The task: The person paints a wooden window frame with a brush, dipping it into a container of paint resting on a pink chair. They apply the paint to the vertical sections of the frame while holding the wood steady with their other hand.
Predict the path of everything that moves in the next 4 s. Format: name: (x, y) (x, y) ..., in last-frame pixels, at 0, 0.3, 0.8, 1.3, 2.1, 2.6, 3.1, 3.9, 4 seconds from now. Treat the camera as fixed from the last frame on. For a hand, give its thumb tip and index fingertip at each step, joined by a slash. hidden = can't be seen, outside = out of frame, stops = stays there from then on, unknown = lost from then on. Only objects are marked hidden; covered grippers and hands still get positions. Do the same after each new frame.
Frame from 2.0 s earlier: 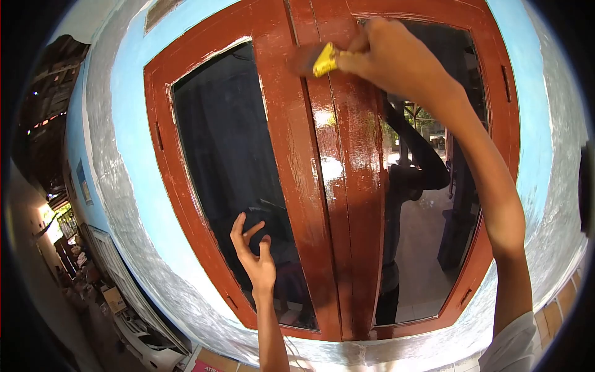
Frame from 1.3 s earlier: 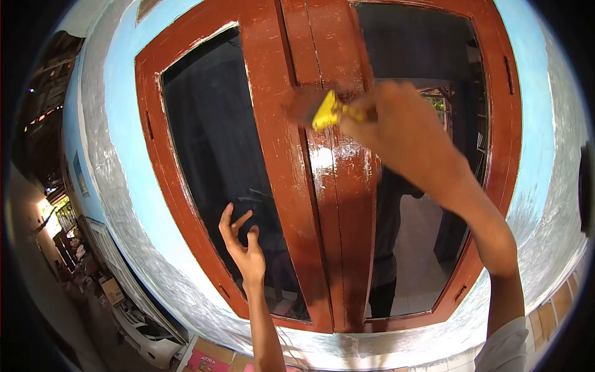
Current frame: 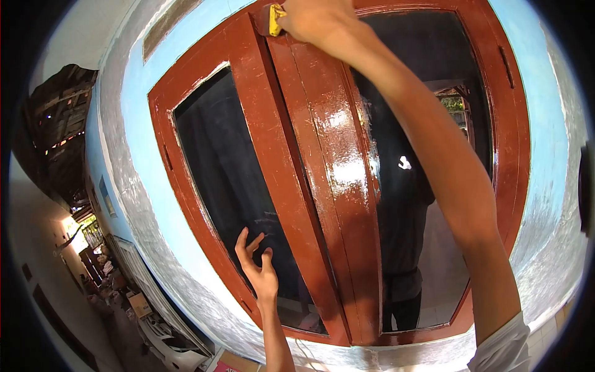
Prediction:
paintbrush with yellow handle: (275, 20) (268, 11) (272, 7) (281, 13) (284, 10) (282, 28) (273, 22) (281, 39) (286, 43)
left hand: (266, 253)/(248, 230) (267, 253)/(248, 231) (271, 254)/(250, 232) (273, 252)/(251, 232) (276, 243)/(252, 225) (275, 246)/(253, 226) stops
right hand: (288, 3)/(300, 7) outside outside (295, 3)/(305, 6) outside (296, 16)/(304, 10) (280, 5)/outside (296, 17)/(298, 14) (302, 26)/(305, 23)

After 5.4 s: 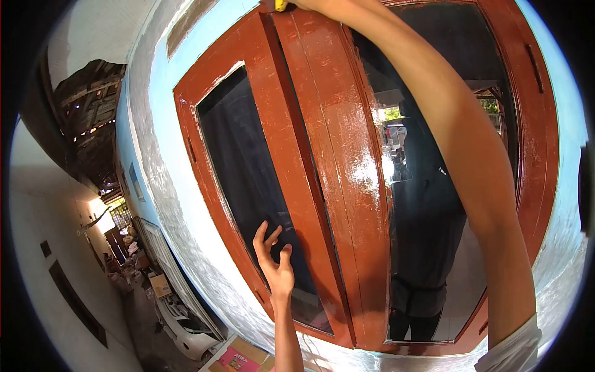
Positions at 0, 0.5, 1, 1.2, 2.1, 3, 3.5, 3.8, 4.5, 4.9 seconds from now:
paintbrush with yellow handle: hidden (278, 7) (276, 1) (289, 35) (351, 205) (362, 276) (374, 313) (385, 328) (364, 323) (360, 320)

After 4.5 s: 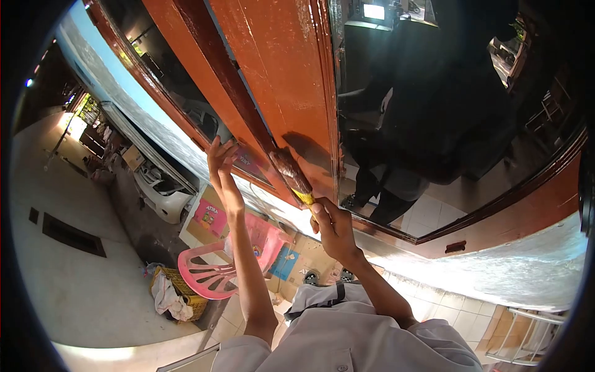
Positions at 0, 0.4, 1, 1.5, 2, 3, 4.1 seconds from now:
paintbrush with yellow handle: (300, 191) (294, 186) (302, 195) (296, 179) (293, 178) (281, 164) (299, 195)
left hand: (224, 159)/(218, 137) (223, 152)/(213, 132) (219, 152)/(209, 132) (212, 151)/(197, 138) (217, 144)/(204, 136) (205, 136)/(210, 130) (220, 138)/(219, 131)
right hand: (315, 205)/(306, 207) (304, 202)/(303, 204) (314, 206)/(309, 216) (307, 193)/(300, 204) (305, 195)/(301, 203) (288, 181)/(289, 184) (308, 209)/(307, 213)

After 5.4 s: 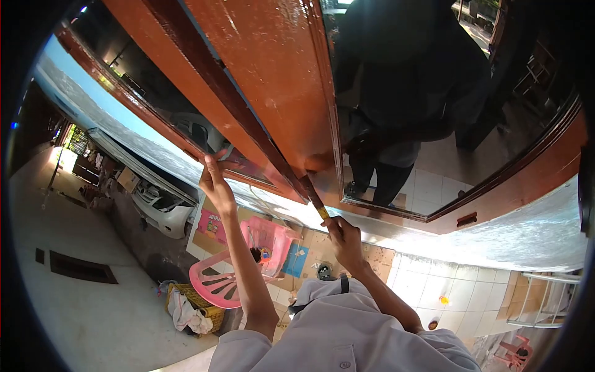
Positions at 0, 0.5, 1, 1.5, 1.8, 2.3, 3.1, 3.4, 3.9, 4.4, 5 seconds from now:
paintbrush with yellow handle: (321, 210) (304, 222) (321, 213) (296, 186) (291, 182) (295, 182) (296, 182) (288, 169) (288, 162) (300, 172) (294, 165)
left hand: (209, 157)/(224, 152) (215, 175)/(236, 171) (234, 178)/(236, 176) (225, 169)/(239, 170) (218, 168)/(235, 161) (224, 167)/(240, 157) (223, 167)/(238, 156) (224, 168)/(239, 156) (225, 168)/(240, 158) (223, 167)/(237, 154) (222, 167)/(237, 154)
right hand: (328, 222)/(324, 227) (320, 225)/(304, 243) (314, 223)/(325, 215) (296, 202)/(304, 195) (292, 200)/(299, 192) (300, 206)/(308, 201) (305, 209)/(312, 199) (295, 198)/(304, 174) (301, 194)/(304, 182) (316, 201)/(317, 185) (305, 196)/(309, 182)

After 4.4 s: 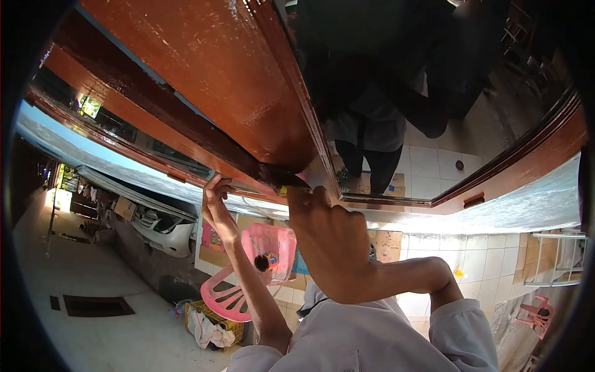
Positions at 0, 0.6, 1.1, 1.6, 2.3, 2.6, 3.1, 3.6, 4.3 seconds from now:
paintbrush with yellow handle: (286, 187) (278, 183) (282, 185) (294, 202) (300, 201) (266, 186) (312, 211) (311, 211) (307, 212)
right hand: (310, 216)/(308, 199) (297, 215)/(299, 199) (301, 216)/(302, 198) (317, 235)/(314, 211) (317, 221)/(317, 207) (286, 211)/(296, 203) (319, 224)/(327, 217) (319, 225)/(326, 221) (313, 218)/(306, 215)

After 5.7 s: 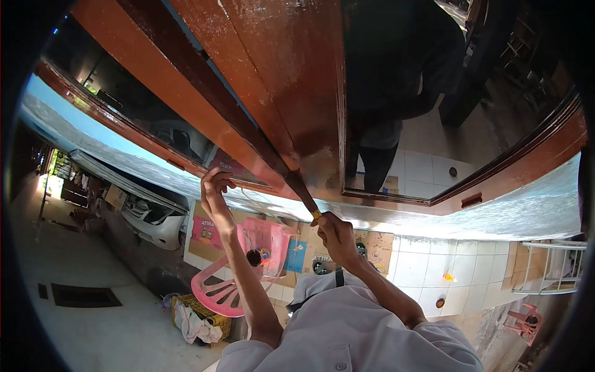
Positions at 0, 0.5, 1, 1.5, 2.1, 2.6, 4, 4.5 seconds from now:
paintbrush with yellow handle: (315, 213) (315, 213) (284, 176) (293, 190) (272, 158) (297, 175) (320, 210) (329, 221)
left hand: (204, 184)/(218, 167) (212, 177)/(224, 166) (212, 176)/(225, 165) (211, 176)/(223, 164) (211, 178)/(223, 165) (213, 178)/(225, 166) (215, 178)/(228, 167) (226, 185)/(240, 176)
right hand: (322, 216)/(314, 225) (323, 218)/(314, 226) (295, 192)/(290, 196) (309, 202)/(301, 207) (289, 179)/(285, 181) (310, 190)/(304, 202) (329, 216)/(324, 226) (336, 225)/(334, 234)

